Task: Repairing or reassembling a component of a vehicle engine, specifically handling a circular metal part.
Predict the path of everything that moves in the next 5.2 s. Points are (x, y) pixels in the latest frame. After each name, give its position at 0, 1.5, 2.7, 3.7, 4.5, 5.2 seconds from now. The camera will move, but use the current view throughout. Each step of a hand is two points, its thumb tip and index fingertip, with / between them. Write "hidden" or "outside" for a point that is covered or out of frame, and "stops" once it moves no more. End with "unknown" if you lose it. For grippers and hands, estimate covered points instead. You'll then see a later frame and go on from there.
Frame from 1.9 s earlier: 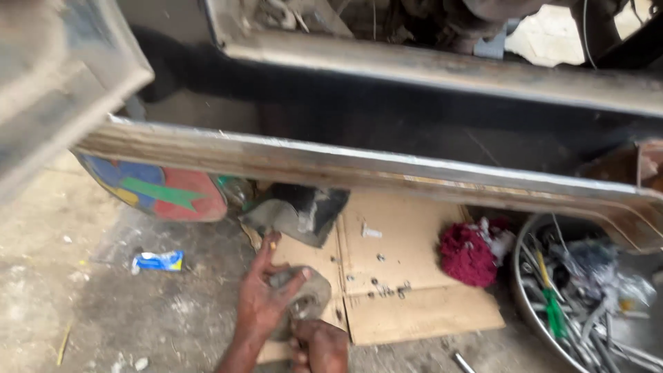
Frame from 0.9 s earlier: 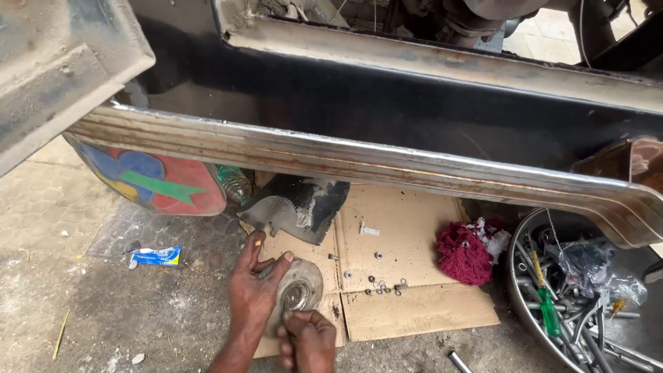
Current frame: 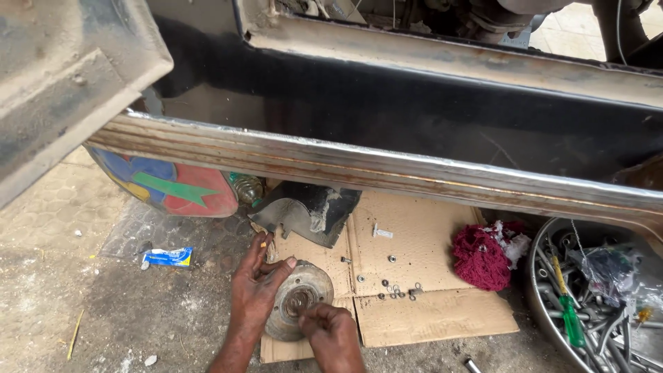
round metal cylinder head: (299, 299) (296, 293) (301, 291) (295, 290) stops
thin metal scraper blade: (301, 310) (297, 295) (306, 292) (310, 304) (292, 300) (290, 300)
left hand: (290, 262)/(262, 233) (293, 252)/(268, 224) (289, 247)/(262, 225) (291, 248)/(265, 219) (278, 252)/(255, 228) (273, 252)/(243, 233)
right hand: (302, 321)/(299, 316) (315, 312)/(307, 301) (316, 304)/(310, 292) (323, 312)/(314, 308) (293, 315)/(291, 307) (291, 311)/(290, 305)

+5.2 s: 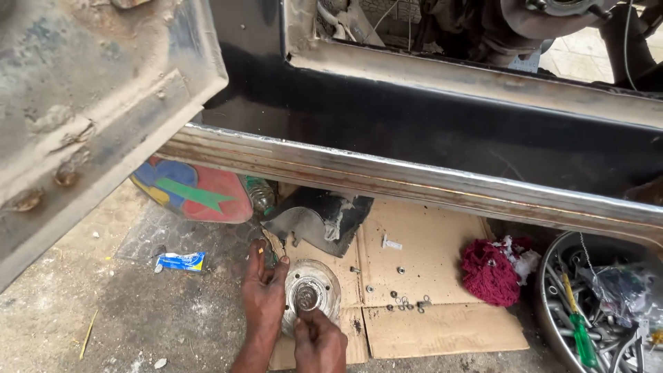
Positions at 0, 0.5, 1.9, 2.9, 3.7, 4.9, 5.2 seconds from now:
round metal cylinder head: (308, 295) (310, 291) (323, 304) (325, 303) (338, 314) (344, 315) (346, 315)
thin metal scraper blade: (301, 310) (303, 293) (333, 315) (364, 307) (338, 329) hidden hidden
left hand: (287, 261)/(257, 242) (286, 264)/(259, 244) (330, 286)/(296, 231) (317, 261)/(287, 228) (343, 277)/(306, 228) (351, 280)/(316, 226) (351, 283)/(320, 228)
right hand: (303, 321)/(301, 315) (303, 313)/(303, 309) (339, 333)/(337, 321) (378, 316)/(374, 311) (355, 339)/(350, 330) (391, 321)/(388, 313) (371, 343)/(369, 338)

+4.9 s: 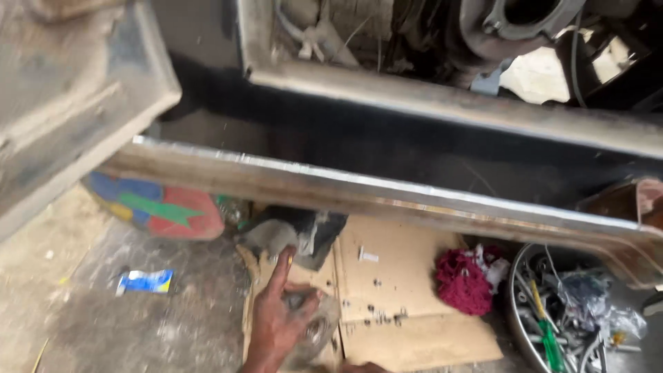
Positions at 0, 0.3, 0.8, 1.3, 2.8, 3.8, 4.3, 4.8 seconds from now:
round metal cylinder head: (316, 327) (318, 327) (319, 330) (302, 332) (311, 317) (292, 319) (285, 317) (279, 310)
thin metal scraper blade: hidden hidden (339, 347) (304, 349) (310, 335) (294, 329) (296, 318) (287, 307)
left hand: (324, 291)/(288, 236) (323, 294)/(291, 238) (326, 296)/(293, 243) (297, 329)/(257, 270) (313, 282)/(279, 237) (297, 276)/(259, 240) (285, 268)/(248, 239) (270, 265)/(236, 241)
right hand: (364, 330)/(362, 322) (347, 351)/(345, 346) (332, 350)/(331, 346) (311, 355)/(312, 355) (318, 347)/(317, 341) (308, 337)/(305, 332) (302, 334)/(298, 326) (302, 326)/(295, 317)

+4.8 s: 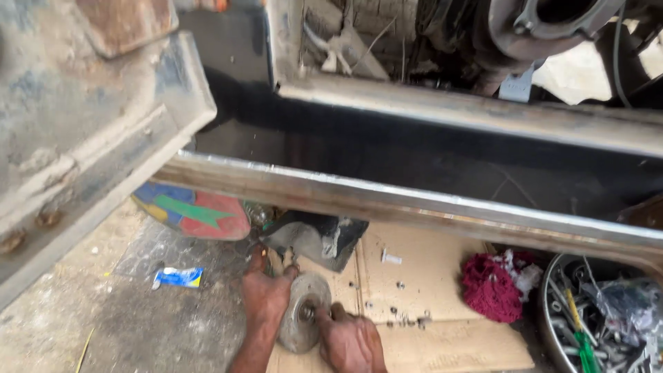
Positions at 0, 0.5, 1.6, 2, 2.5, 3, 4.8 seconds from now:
round metal cylinder head: (305, 312) (305, 310) (303, 307) (298, 302) (297, 308) (301, 304) (289, 305)
thin metal scraper blade: (312, 309) (320, 329) (318, 322) (319, 306) (309, 298) (364, 339) (364, 339)
left hand: (296, 267)/(263, 244) (290, 268)/(270, 244) (285, 261)/(265, 241) (281, 263)/(257, 243) (282, 264)/(257, 241) (286, 265)/(263, 239) (282, 267)/(248, 239)
right hand: (327, 329)/(320, 319) (325, 342)/(325, 337) (321, 321)/(323, 322) (331, 313)/(328, 308) (321, 303)/(317, 301) (378, 332)/(385, 316) unknown

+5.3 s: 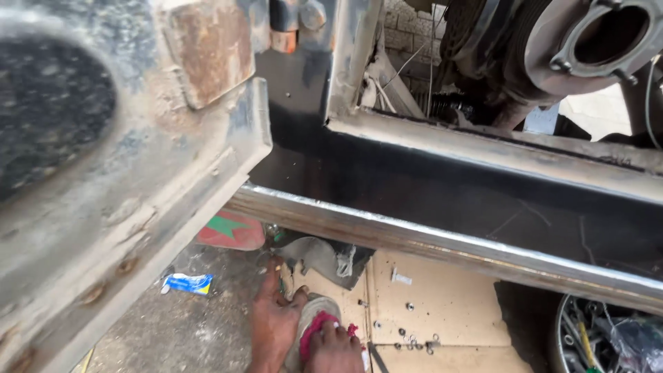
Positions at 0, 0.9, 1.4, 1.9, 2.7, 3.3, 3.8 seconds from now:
round metal cylinder head: (314, 319) (312, 326) (308, 327) (306, 325) (305, 330) (308, 322) (307, 336)
crimson cleaning rag: (321, 332) (310, 351) (315, 350) (364, 329) (369, 339) (311, 342) (449, 320)
left hand: (306, 290)/(276, 257) (302, 293)/(267, 256) (301, 293)/(271, 256) (294, 288)/(266, 257) (287, 289)/(260, 259) (293, 291)/(264, 256) (297, 283)/(259, 256)
right hand: (315, 353)/(321, 332) (330, 371)/(333, 349) (317, 368)/(318, 342) (376, 338)/(383, 326) (385, 360)/(382, 345) (301, 358)/(312, 349) (463, 335)/(459, 326)

